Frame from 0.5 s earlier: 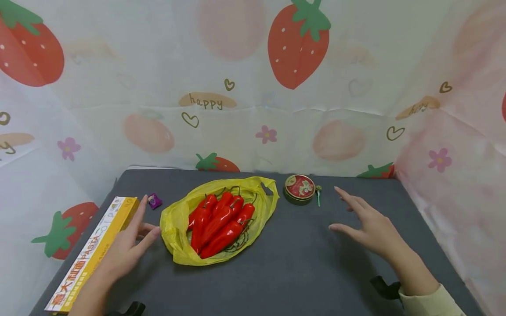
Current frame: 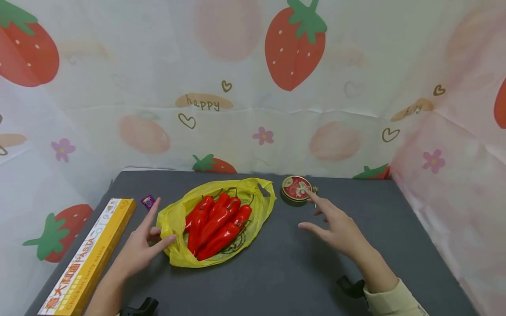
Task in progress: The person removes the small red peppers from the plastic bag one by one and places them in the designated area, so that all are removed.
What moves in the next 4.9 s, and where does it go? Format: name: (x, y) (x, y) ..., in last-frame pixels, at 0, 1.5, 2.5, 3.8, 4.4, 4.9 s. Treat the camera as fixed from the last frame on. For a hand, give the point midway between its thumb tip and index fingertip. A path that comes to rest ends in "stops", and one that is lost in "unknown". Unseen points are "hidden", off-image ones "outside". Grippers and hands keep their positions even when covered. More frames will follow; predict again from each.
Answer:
small red pepper: (219, 241) (219, 241) (220, 242) (269, 228) (305, 220) (333, 226)
right hand: (296, 205) (234, 220) (228, 227) (266, 198) (300, 197) (322, 203)

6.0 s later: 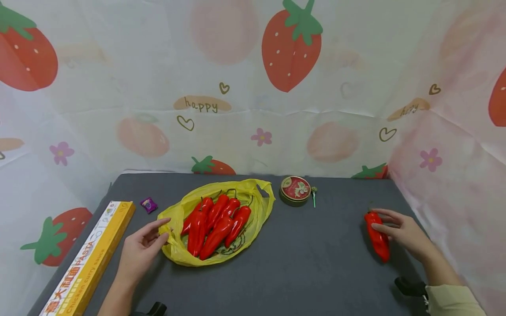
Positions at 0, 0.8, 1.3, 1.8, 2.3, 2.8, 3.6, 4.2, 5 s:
right hand: (361, 213) (364, 215) (356, 205) (332, 204) (303, 210) (276, 212) (250, 214) (233, 214) (223, 218)

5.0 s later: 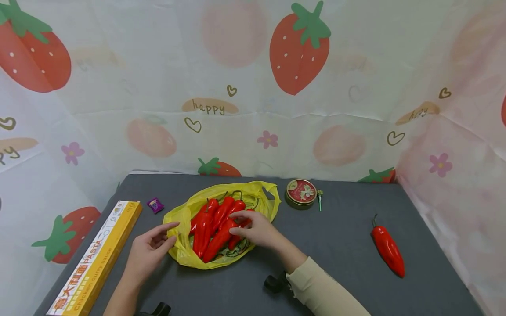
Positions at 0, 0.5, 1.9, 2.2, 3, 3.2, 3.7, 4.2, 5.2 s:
small red pepper: (219, 241) (215, 241) (243, 237) (255, 234) (318, 239) (330, 237) (356, 241) (377, 246) (372, 244)
right hand: (229, 220) (222, 220) (248, 210) (257, 205) (307, 217) (317, 217) (341, 221) (360, 227) (361, 234)

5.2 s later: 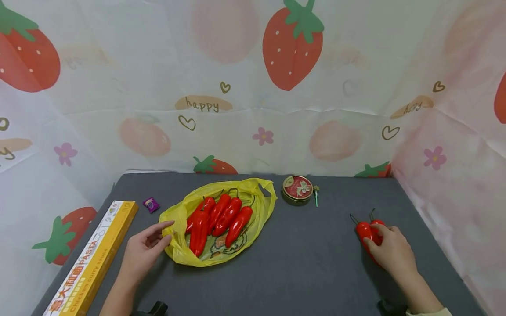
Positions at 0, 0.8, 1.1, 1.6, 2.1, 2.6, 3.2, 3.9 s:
right hand: (357, 228) (331, 209) (313, 204) (286, 203) (264, 202) (250, 200) (240, 208) (239, 208)

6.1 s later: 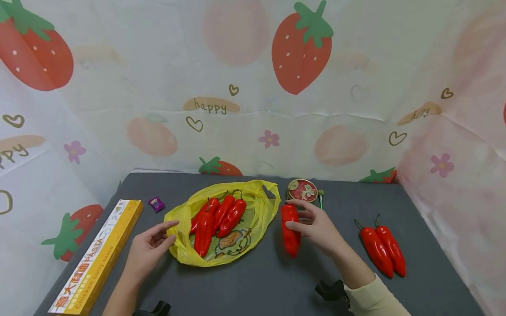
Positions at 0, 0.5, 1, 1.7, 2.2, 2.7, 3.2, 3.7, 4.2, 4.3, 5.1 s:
small red pepper: (291, 230) (325, 234) (349, 239) (366, 250) stops
right hand: (281, 208) (313, 212) (335, 218) (345, 229) (344, 228) (321, 211) (290, 204) (258, 199) (236, 199) (235, 199) (231, 202)

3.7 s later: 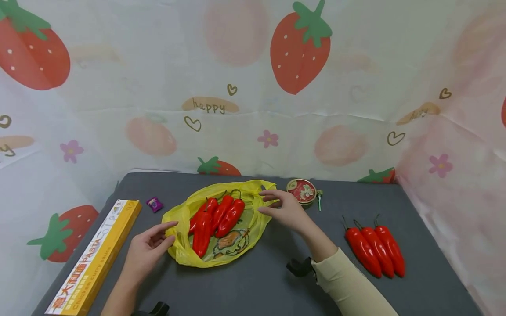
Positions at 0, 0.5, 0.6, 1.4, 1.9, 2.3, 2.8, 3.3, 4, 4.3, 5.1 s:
small red pepper: (231, 218) (231, 218) (231, 218) (230, 220) (240, 219) (257, 219) (284, 226) (309, 233) (345, 245) (349, 250) (351, 248)
right hand: (256, 199) (235, 199) (233, 199) (230, 202) (234, 197) (248, 195) (272, 204) (298, 211) (327, 222) (330, 228) (329, 229)

